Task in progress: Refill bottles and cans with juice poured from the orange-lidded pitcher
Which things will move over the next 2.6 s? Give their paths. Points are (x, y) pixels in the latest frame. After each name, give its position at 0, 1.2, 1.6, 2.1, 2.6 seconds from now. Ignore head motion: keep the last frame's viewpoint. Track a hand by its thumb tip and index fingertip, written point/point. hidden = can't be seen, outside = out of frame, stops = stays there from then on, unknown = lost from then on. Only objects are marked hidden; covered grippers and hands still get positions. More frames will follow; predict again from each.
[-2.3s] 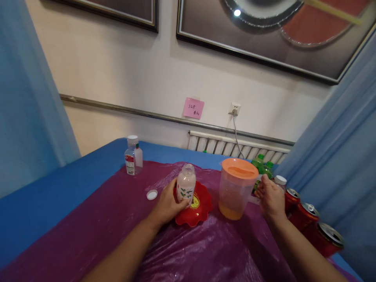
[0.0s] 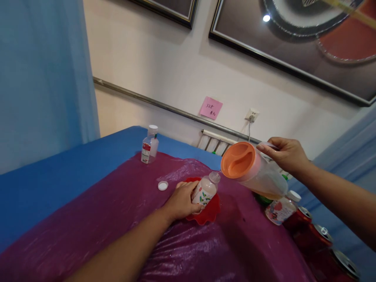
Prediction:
right hand: (256, 146)/(271, 155) (256, 145)/(275, 154) (257, 145)/(275, 154) (257, 144)/(277, 154) (261, 144)/(278, 154)

